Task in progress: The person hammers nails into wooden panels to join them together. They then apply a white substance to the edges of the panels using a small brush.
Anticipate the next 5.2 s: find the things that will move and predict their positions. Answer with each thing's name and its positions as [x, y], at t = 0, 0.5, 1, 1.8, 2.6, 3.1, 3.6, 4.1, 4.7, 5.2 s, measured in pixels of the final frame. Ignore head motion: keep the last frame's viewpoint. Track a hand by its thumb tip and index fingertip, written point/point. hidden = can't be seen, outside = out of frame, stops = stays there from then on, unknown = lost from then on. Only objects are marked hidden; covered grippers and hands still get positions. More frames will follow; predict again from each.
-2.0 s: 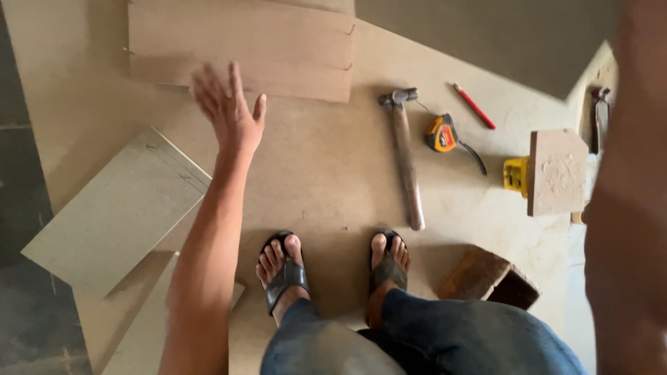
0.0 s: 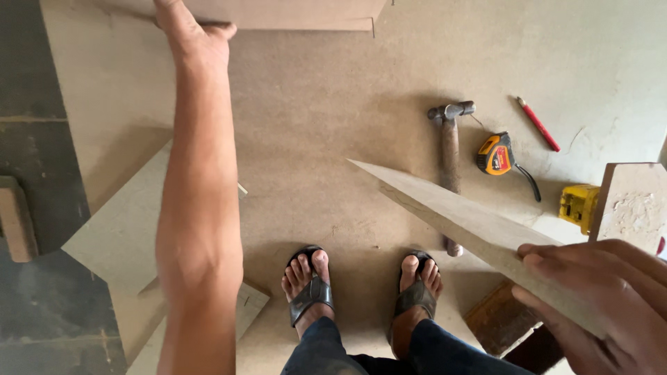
grey-green wooden panel: [490, 234] [514, 190] [509, 177] [348, 75] hidden hidden hidden [512, 102] [511, 136] [534, 208]
long pinkish-brown wooden panel with nails: [271, 12] [241, 0] stops
left hand: outside [308, 43]/[312, 31] [483, 138]/[451, 31] [288, 75]/[269, 87] unknown
right hand: [513, 290]/[529, 265] [546, 197]/[586, 169] [532, 155]/[569, 119] [554, 214]/[637, 184] [477, 170]/[520, 136] [455, 183]/[468, 143] [440, 192]/[453, 164] [414, 197]/[415, 171] [435, 192]/[424, 173] [563, 308]/[586, 250]

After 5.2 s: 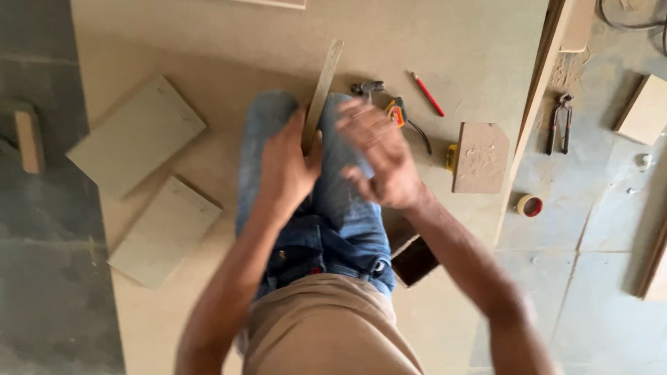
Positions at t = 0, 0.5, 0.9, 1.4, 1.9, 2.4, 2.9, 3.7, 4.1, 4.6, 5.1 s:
grey-green wooden panel: [322, 94] [312, 94] [302, 98] [302, 98] [302, 98] [302, 98] [304, 94] [310, 113] [305, 109] stops
small brown board with cut corners (glue tub cover): [480, 157] [480, 157] [480, 157] [451, 153] [500, 189] [466, 201] stops
left hand: [319, 135]/[308, 108] [317, 147]/[306, 128] [335, 176]/[328, 180] [417, 143]/[414, 150] [353, 167]/[360, 159] [300, 162]/[283, 145] [300, 133]/[296, 127] [291, 140]/[291, 133] [296, 132]/[296, 106] [301, 129]/[301, 95] [304, 133]/[304, 97]
right hand: [349, 159]/[350, 119] [336, 119]/[331, 84] [432, 149]/[492, 130] [414, 167]/[471, 151] [518, 208]/[497, 186] [471, 204]/[478, 205] [412, 170]/[456, 154] [416, 189]/[444, 169] [417, 175]/[421, 148] [327, 124]/[356, 62] [330, 136]/[344, 82]

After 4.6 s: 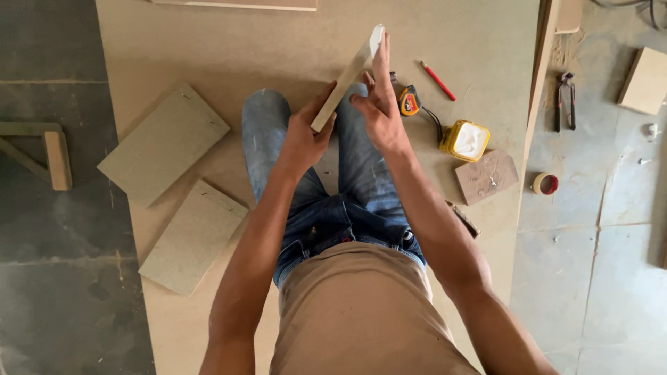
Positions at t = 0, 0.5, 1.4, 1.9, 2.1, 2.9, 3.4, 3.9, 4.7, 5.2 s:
left hand: [334, 113]/[333, 79] [337, 117]/[336, 82] [339, 116]/[338, 84] [339, 119]/[337, 85] [340, 118]/[338, 84] [340, 120]/[328, 81] [338, 121]/[308, 71] [338, 124]/[310, 73] stops
right hand: [358, 106]/[384, 42] [361, 118]/[376, 59] [384, 96]/[370, 43] [385, 105]/[377, 49] [384, 118]/[359, 85] [409, 68]/[386, 26] [407, 78]/[389, 32] [369, 128]/[353, 76] [354, 145]/[335, 102] [358, 149]/[339, 108]

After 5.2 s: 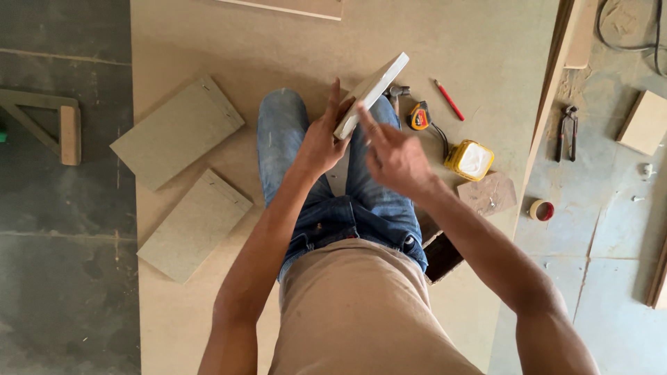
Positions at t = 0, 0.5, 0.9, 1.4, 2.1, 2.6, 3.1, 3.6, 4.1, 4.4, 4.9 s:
grey-green wooden panel: [370, 95] [365, 97] [357, 99] [360, 100] [368, 94] [369, 91] [369, 91] [370, 93] [368, 94] [367, 93] [354, 97]
left hand: [351, 130]/[330, 78] [348, 127]/[338, 92] [343, 125]/[326, 87] [345, 124]/[327, 83] [351, 124]/[332, 76] [351, 126]/[331, 78] [352, 122]/[331, 76] [352, 126]/[330, 78] [352, 126]/[331, 79] stops
right hand: [370, 152]/[358, 110] [437, 151]/[460, 116] [447, 193]/[476, 164] [436, 179]/[449, 147] [383, 119]/[391, 72] [373, 135]/[367, 95] [401, 108]/[400, 61] [390, 123]/[380, 81] [433, 81]/[425, 38] [424, 94]/[421, 52] [445, 179]/[484, 161]

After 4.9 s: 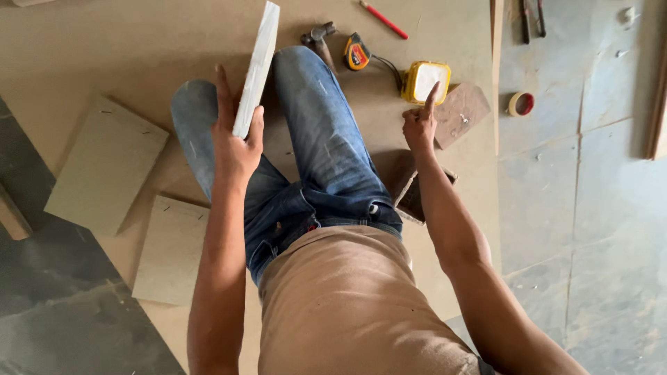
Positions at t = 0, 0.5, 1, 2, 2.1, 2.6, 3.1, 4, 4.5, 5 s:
grey-green wooden panel: [257, 70] [256, 71] [270, 61] [270, 60] [271, 60] [272, 56] [274, 56] [256, 73] [261, 72] [255, 56]
small brown board with cut corners (glue tub cover): [460, 115] [460, 115] [460, 115] [460, 115] [460, 115] [460, 115] [460, 115] [467, 101] [447, 68] [436, 79]
left hand: [257, 106]/[215, 66] [257, 109]/[217, 74] [269, 101]/[218, 61] [271, 101]/[216, 57] [272, 103]/[217, 57] [272, 102]/[214, 56] [272, 102]/[216, 56] [260, 107]/[233, 75] [261, 105]/[236, 72] [256, 98]/[222, 60]
right hand: [407, 112]/[442, 77] [394, 126]/[396, 91] [340, 82]/[308, 32] [329, 27]/outside [316, 55]/[285, 6] [299, 109]/[259, 69] [285, 149]/[237, 119] [431, 102]/[487, 115] [417, 97]/[481, 69] [389, 64]/[363, 22]

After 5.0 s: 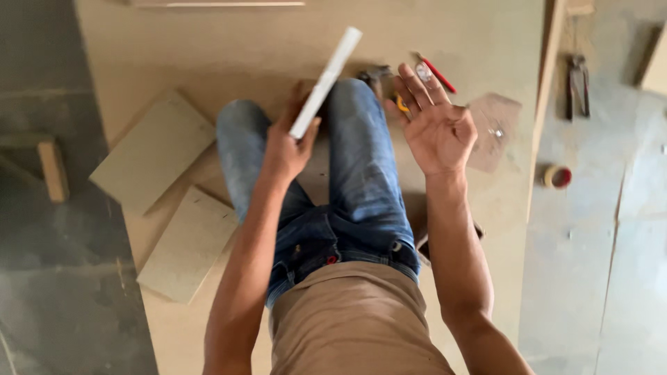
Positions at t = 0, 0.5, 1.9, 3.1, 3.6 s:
right hand: [445, 111]/[427, 72] [331, 95]/[353, 25] [363, 116]/[350, 78] [359, 107]/[346, 58] [361, 74]/[358, 23]

